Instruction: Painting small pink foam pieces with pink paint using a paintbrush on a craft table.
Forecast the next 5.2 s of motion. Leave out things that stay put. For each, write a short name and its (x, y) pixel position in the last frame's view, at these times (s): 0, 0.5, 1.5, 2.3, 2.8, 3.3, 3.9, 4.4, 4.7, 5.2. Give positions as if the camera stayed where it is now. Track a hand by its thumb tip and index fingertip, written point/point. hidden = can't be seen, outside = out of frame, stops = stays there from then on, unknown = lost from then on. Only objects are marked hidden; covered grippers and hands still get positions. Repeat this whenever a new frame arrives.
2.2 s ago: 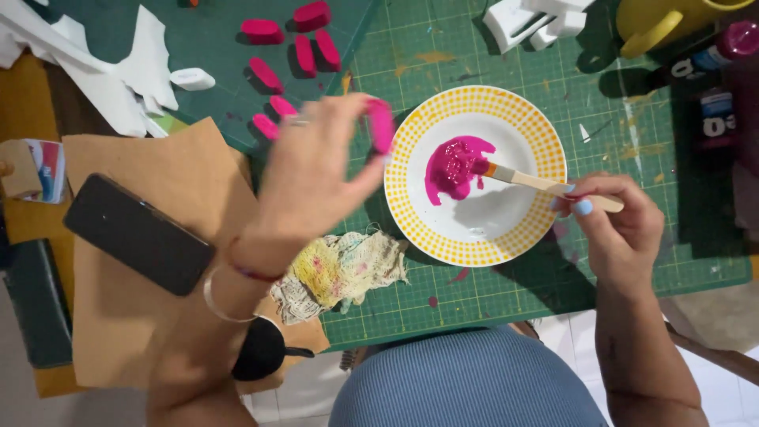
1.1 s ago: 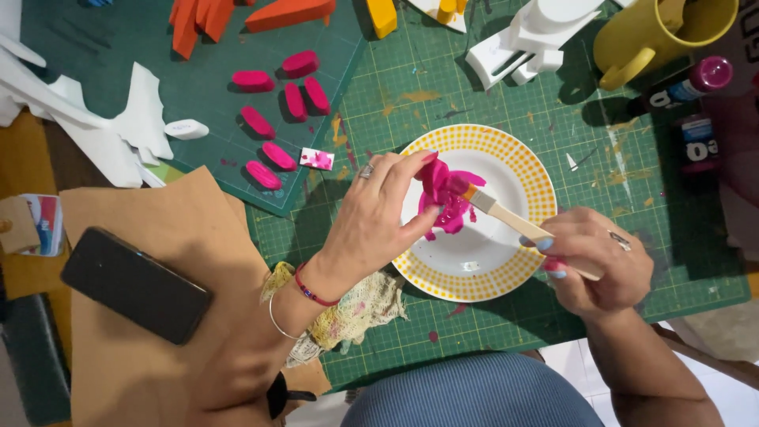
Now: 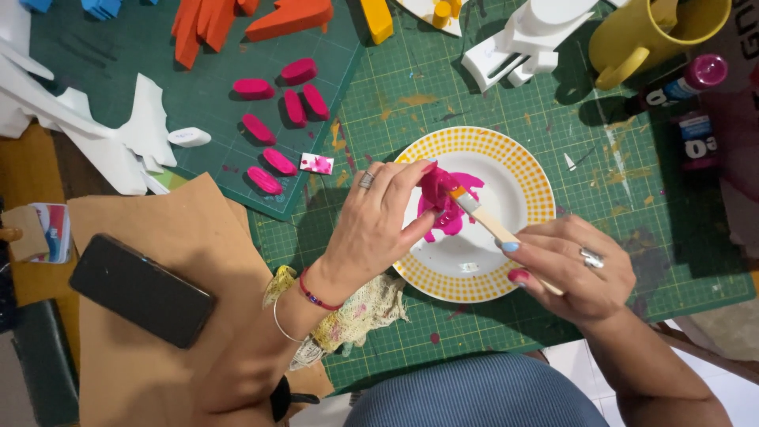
small pink oval foam piece: (434, 189) (434, 188) (426, 176) (446, 204) (418, 183) (434, 200) (438, 207) (432, 195) (431, 195) (426, 193)
flat wooden-handled paintbrush: (500, 234) (498, 230) (499, 247) (552, 212) (547, 217) (528, 233) (545, 232) (514, 242) (517, 243) (531, 248)
left hand: (434, 205)/(426, 164) (434, 203)/(426, 163) (424, 196)/(414, 153) (430, 211)/(436, 175) (415, 212)/(423, 160) (424, 222)/(439, 177) (429, 232)/(446, 184) (430, 223)/(433, 177) (427, 223)/(431, 173) (422, 219)/(428, 171)
right hand: (512, 274)/(512, 246) (508, 267)/(509, 239) (518, 285)/(513, 260) (603, 221)/(590, 216) (587, 235)/(578, 221) (558, 262)/(548, 236) (583, 249)/(567, 237) (536, 268)/(528, 249) (538, 268)/(531, 249) (559, 270)/(549, 252)

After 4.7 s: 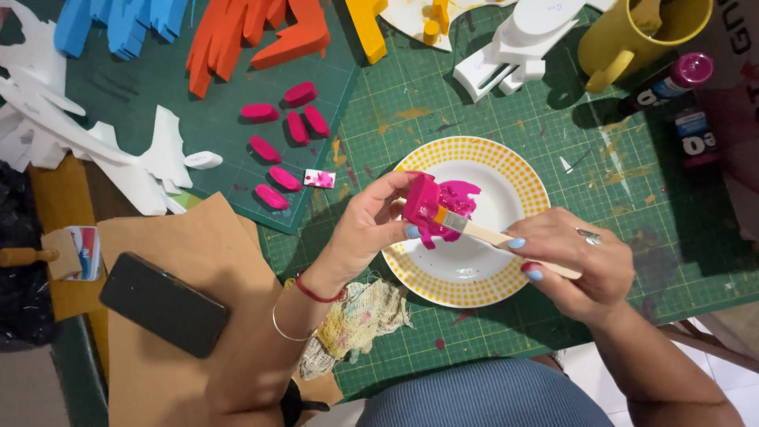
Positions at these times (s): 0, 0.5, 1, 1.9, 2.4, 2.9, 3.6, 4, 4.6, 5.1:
small pink oval foam piece: (422, 199) (417, 197) (422, 206) (419, 190) (419, 183) (409, 186) (418, 192) (411, 193) (400, 188) (412, 174)
flat wooden-handled paintbrush: (502, 241) (516, 245) (530, 230) (538, 213) (542, 214) (523, 216) (502, 230) (500, 233) (498, 225) (517, 206)
left hand: (418, 226)/(422, 179) (412, 222)/(419, 177) (414, 232)/(428, 186) (417, 221)/(423, 177) (421, 214)/(420, 166) (407, 215)/(411, 168) (418, 218)/(413, 177) (418, 218)/(408, 183) (421, 210)/(387, 181) (401, 199)/(388, 175)
right hand: (524, 265)/(516, 246) (543, 265)/(533, 248) (569, 243)/(551, 230) (572, 228)/(558, 208) (574, 233)/(557, 221) (541, 246)/(535, 231) (521, 253)/(508, 232) (518, 253)/(504, 237) (514, 243)/(502, 227) (531, 224)/(522, 208)

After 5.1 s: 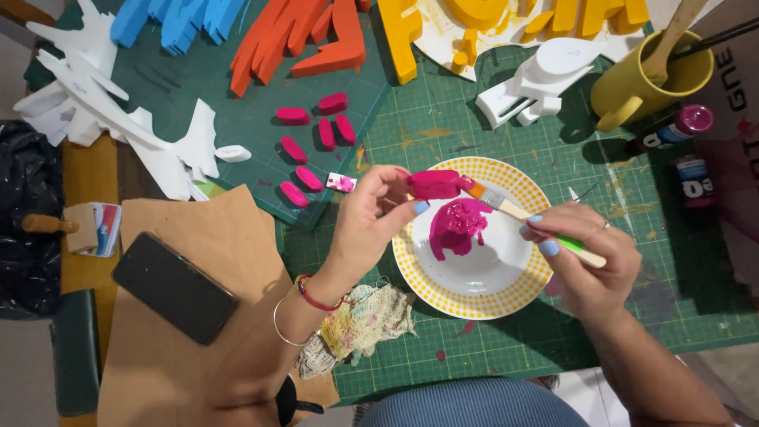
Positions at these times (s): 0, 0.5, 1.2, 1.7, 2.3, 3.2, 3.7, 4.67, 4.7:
small pink oval foam piece: (434, 184) (432, 187) (457, 217) (454, 210) (459, 213) (456, 207) (442, 198) stops
flat wooden-handled paintbrush: (531, 221) (521, 226) (543, 206) (562, 176) (567, 173) (563, 175) (576, 176) (519, 215) (518, 214)
left hand: (422, 204)/(412, 182) (418, 206)/(398, 184) (414, 200)/(418, 180) (443, 230)/(440, 202) (450, 231)/(443, 205) (449, 222)/(450, 194) (437, 217)/(444, 179) (430, 222)/(444, 181) (430, 222)/(444, 179)
right hand: (544, 239)/(536, 222) (537, 245)/(527, 231) (558, 221)/(547, 206) (573, 186)/(567, 173) (574, 180)/(568, 168) (571, 185)/(562, 174) (590, 186)/(580, 174) (526, 225)/(513, 214) (523, 224)/(511, 214)

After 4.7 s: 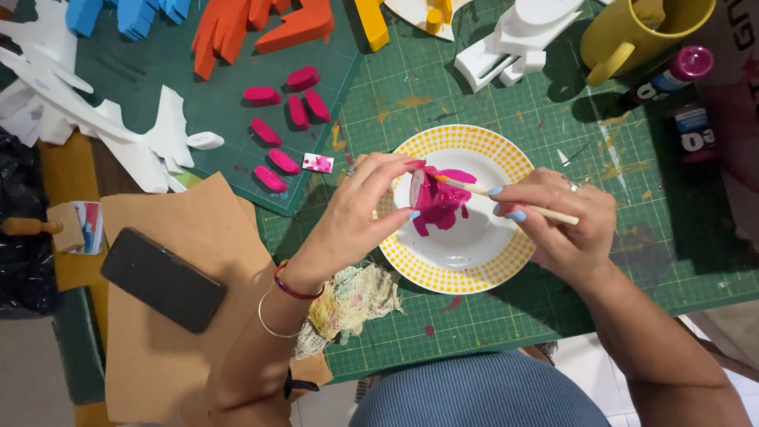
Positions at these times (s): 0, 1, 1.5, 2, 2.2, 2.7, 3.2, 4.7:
small pink oval foam piece: (422, 190) (420, 184) (423, 185) (409, 171) (410, 172) (402, 172) (393, 158) (425, 191)
flat wooden-handled paintbrush: (503, 197) (522, 181) (512, 177) (503, 180) (492, 187) (517, 192) (528, 189) (516, 215)
left hand: (411, 209)/(421, 164) (402, 203)/(413, 161) (406, 206)/(418, 166) (398, 195)/(401, 152) (400, 197)/(403, 155) (393, 193)/(399, 150) (372, 169)/(403, 154) (416, 207)/(427, 183)
right hand: (508, 208)/(495, 196) (546, 172)/(524, 174) (533, 167)/(513, 172) (510, 169)/(499, 177) (498, 186)/(486, 180) (536, 195)/(511, 198) (541, 191)/(526, 200) (534, 227)/(519, 221)

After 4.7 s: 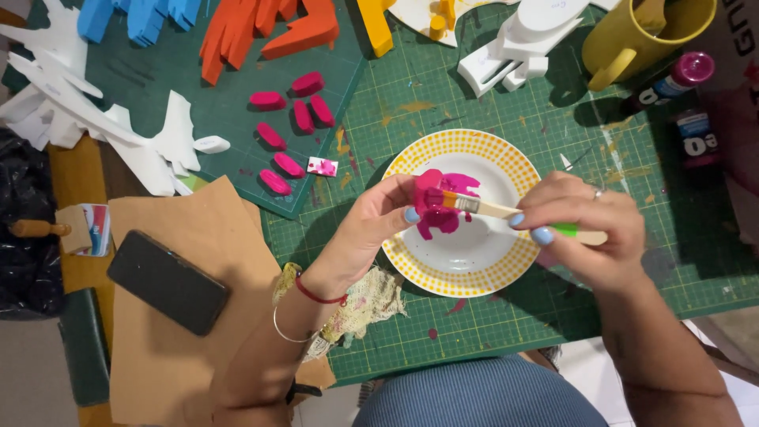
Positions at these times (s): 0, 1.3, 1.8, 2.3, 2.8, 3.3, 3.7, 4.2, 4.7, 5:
small pink oval foam piece: (427, 192) (421, 187) (424, 192) (414, 190) (416, 188) (418, 185) (415, 179) (404, 171) (415, 179) (411, 174)
flat wooden-handled paintbrush: (517, 216) (518, 219) (502, 224) (535, 205) (522, 227) (525, 232) (507, 191) (502, 216) (478, 217) (464, 228)
left hand: (418, 208)/(429, 185) (410, 206)/(420, 191) (411, 213)/(428, 189) (398, 212)/(418, 182) (412, 210)/(421, 180) (415, 212)/(420, 176) (403, 198)/(401, 159) (398, 193)/(387, 150) (385, 174)/(404, 161) (399, 168)/(397, 161)
right hand: (534, 229)/(520, 222) (539, 235)/(520, 225) (523, 237)/(505, 232) (555, 212)/(538, 213) (538, 235)/(519, 236) (543, 243)/(521, 240) (527, 211)/(517, 192) (521, 230)/(500, 214) (480, 229)/(476, 216) (466, 238)/(463, 228)

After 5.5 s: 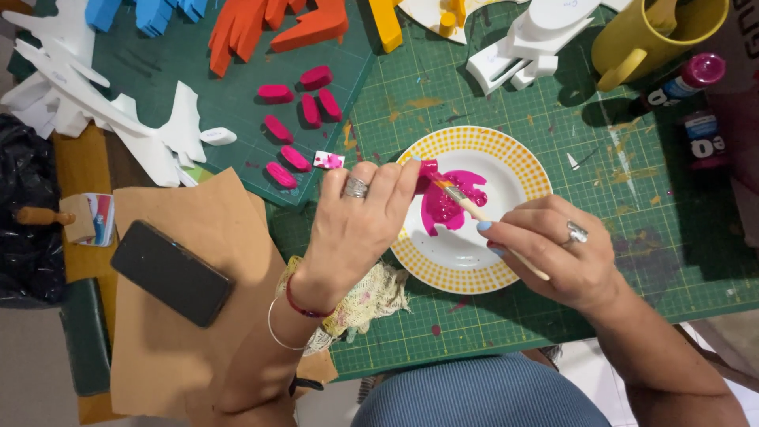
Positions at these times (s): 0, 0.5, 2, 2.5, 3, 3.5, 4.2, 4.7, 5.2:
small pink oval foam piece: (427, 174) (431, 173) (437, 218) (450, 238) (452, 239) (450, 245) (394, 179) (410, 190) (423, 179)
flat wooden-handled paintbrush: (487, 224) (500, 235) (548, 191) (531, 199) (536, 195) (531, 209) (567, 186) (521, 220) (552, 214)
left hand: (402, 172)/(416, 159) (407, 179)/(423, 165) (411, 199)/(429, 215) (421, 215)/(441, 234) (418, 219)/(443, 236) (424, 221)/(436, 243) (397, 208)/(396, 156) (406, 216)/(416, 171) (414, 199)/(412, 155)
right hand: (492, 236)/(487, 224) (503, 244)/(494, 236) (580, 179)/(567, 176) (554, 183)/(537, 185) (564, 176)/(548, 176) (555, 191)/(538, 191) (609, 204)/(583, 181) (548, 244)/(533, 218) (576, 230)/(561, 211)

